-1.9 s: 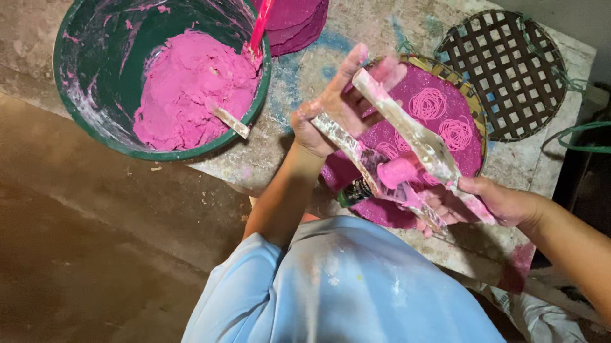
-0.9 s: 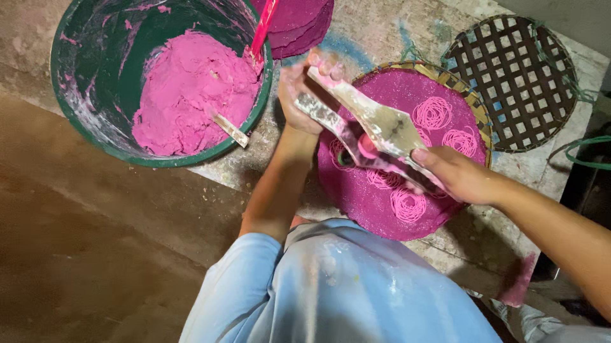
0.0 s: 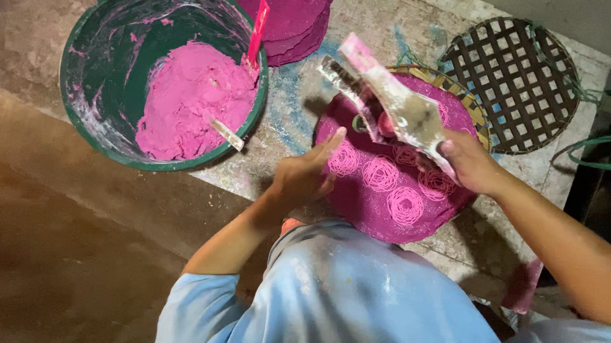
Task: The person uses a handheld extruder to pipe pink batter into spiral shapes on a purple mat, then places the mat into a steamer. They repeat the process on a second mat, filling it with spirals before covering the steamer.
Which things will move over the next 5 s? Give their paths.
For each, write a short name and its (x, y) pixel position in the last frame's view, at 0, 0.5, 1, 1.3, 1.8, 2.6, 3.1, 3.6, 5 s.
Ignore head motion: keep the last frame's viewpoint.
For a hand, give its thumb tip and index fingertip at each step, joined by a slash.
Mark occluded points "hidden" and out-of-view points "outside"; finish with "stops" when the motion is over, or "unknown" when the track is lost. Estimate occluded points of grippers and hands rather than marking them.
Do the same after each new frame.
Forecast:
handheld batter extruder press: (397, 114) (414, 121) (407, 103) (414, 109) (412, 94) (422, 76) (412, 71) (432, 66) (572, 256)
round purple mat: (289, 17) (289, 17) (289, 17) (289, 17) (289, 17) (289, 17) (289, 17) (289, 17) outside
left hand: (329, 171)/(334, 133) (336, 52)/(357, 55) (337, 46)/(344, 50) (344, 49)/(351, 53) (359, 83)/(370, 86) outside/(367, 20) (346, 1)/(360, 18) (371, 13)/(403, 30) outside
right hand: (446, 143)/(419, 148) (457, 139)/(440, 165) (444, 125)/(440, 137) (450, 126)/(446, 138) (452, 115)/(440, 111) (459, 95)/(457, 95) (451, 83)/(445, 92) (470, 78)/(463, 91) (570, 310)/(527, 263)

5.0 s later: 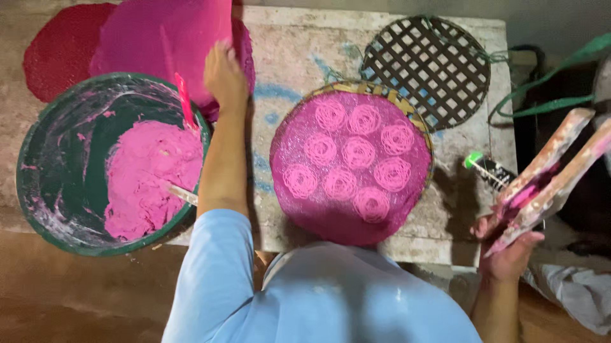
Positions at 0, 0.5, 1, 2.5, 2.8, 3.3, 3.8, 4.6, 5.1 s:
handheld batter extruder press: (530, 191) (524, 190) (469, 166) (336, 147) (339, 140) (258, 239) (206, 301) (78, 171) (84, 173)
round purple mat: (177, 43) (340, 140) (349, 167) (323, 149) stops
pale batter spreading stick: (181, 193) (181, 193) (181, 193) (181, 193) (181, 193) (181, 193) (181, 193) (208, 148) (184, 153)
left hand: (234, 47)/(231, 40) (361, 180)/(371, 167) (378, 205)/(373, 170) (271, 126)/(303, 126) (303, 150)/(299, 136) (287, 230)/(282, 201) (201, 302)/(208, 276) (109, 180)/(106, 175) (111, 176)/(100, 173)
right hand: (546, 239)/(499, 211) (543, 235)/(496, 200) (498, 212)/(461, 204) (371, 149)/(379, 160) (374, 146)/(379, 156) (324, 239)/(316, 192) (245, 273)/(267, 250) (201, 160)/(205, 139) (134, 131)/(140, 125)

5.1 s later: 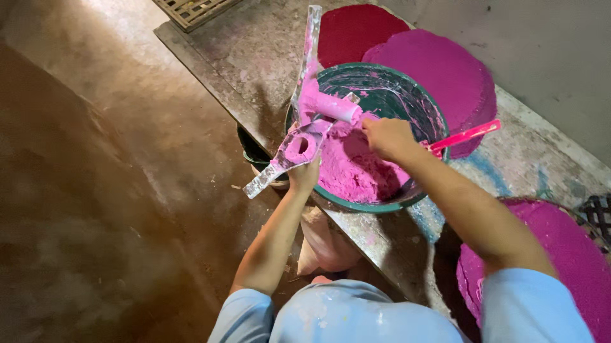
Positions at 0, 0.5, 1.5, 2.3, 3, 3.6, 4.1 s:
handheld batter extruder press: (307, 133) (304, 131) (338, 156) (351, 144) (347, 178) (338, 162) (335, 150)
pale batter spreading stick: (367, 171) (343, 160) (404, 185) (384, 191) (410, 216) (398, 194) (373, 189)
left hand: (319, 148)/(315, 141) (317, 143)/(313, 136) (349, 179)/(351, 169) (362, 154)/(339, 109) (358, 207)/(359, 185) (352, 171)/(348, 156) (351, 155)/(336, 118)
right hand: (363, 133)/(366, 132) (346, 161)/(352, 162) (436, 203)/(426, 185) (401, 210)/(395, 191) (464, 239)/(440, 219) (410, 212)/(402, 202) (392, 211)/(388, 189)

